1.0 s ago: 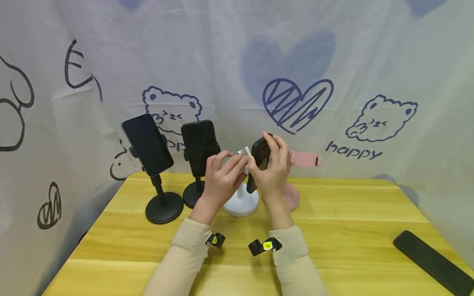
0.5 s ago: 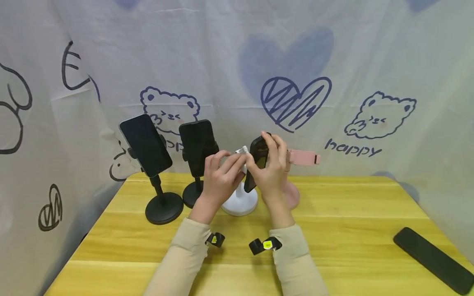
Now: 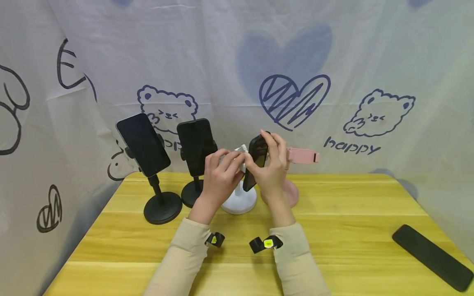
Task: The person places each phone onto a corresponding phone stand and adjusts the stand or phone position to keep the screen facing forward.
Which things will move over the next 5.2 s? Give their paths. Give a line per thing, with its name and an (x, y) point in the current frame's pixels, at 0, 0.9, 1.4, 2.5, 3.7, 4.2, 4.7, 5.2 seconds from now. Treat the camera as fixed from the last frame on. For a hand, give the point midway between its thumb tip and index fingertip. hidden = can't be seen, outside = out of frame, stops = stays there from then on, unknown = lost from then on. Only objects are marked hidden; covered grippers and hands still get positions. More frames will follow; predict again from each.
left hand: (243, 160) (243, 160) (242, 160) (242, 161) (233, 158) (234, 161) (233, 162) (235, 165)
right hand: (251, 142) (250, 144) (251, 145) (252, 143) (244, 143) (245, 144) (249, 141) (272, 135)

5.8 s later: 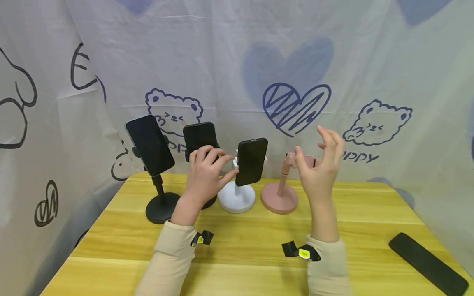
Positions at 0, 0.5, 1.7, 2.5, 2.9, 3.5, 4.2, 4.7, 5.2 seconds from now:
right hand: (302, 139) (313, 142) (367, 178) (388, 199) (377, 205) (382, 217) (384, 233) (388, 240) (387, 240)

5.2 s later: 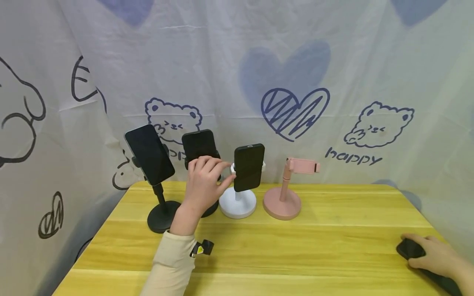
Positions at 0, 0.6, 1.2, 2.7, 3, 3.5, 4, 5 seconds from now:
black smartphone: (431, 268) (430, 267) (428, 254) (457, 220) (458, 219) (456, 219) (453, 219) (430, 217)
left hand: (231, 170) (232, 170) (231, 169) (240, 165) (254, 163) (275, 161) (290, 163) (291, 163)
right hand: (394, 244) (393, 238) (396, 225) (438, 198) (441, 198) (440, 197) (435, 196) (413, 196)

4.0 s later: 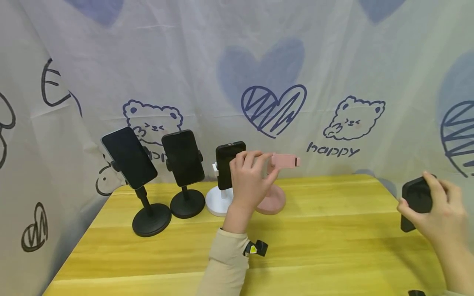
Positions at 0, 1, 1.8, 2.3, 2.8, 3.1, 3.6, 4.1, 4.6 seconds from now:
black smartphone: (416, 202) (397, 202) (385, 203) (378, 205) (367, 209) (363, 210) (362, 208) (351, 201) (340, 188)
right hand: (405, 183) (384, 185) (373, 187) (365, 188) (354, 191) (351, 193) (350, 191) (342, 184) (332, 169)

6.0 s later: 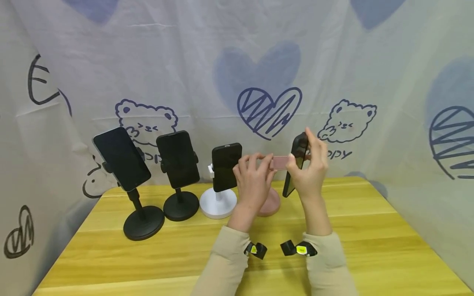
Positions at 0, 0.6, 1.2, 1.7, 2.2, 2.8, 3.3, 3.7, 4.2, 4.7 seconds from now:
black smartphone: (296, 164) (290, 162) (287, 162) (287, 162) (286, 164) stops
right hand: (294, 143) (286, 141) (283, 142) (281, 143) (278, 143) (279, 143) (277, 144) stops

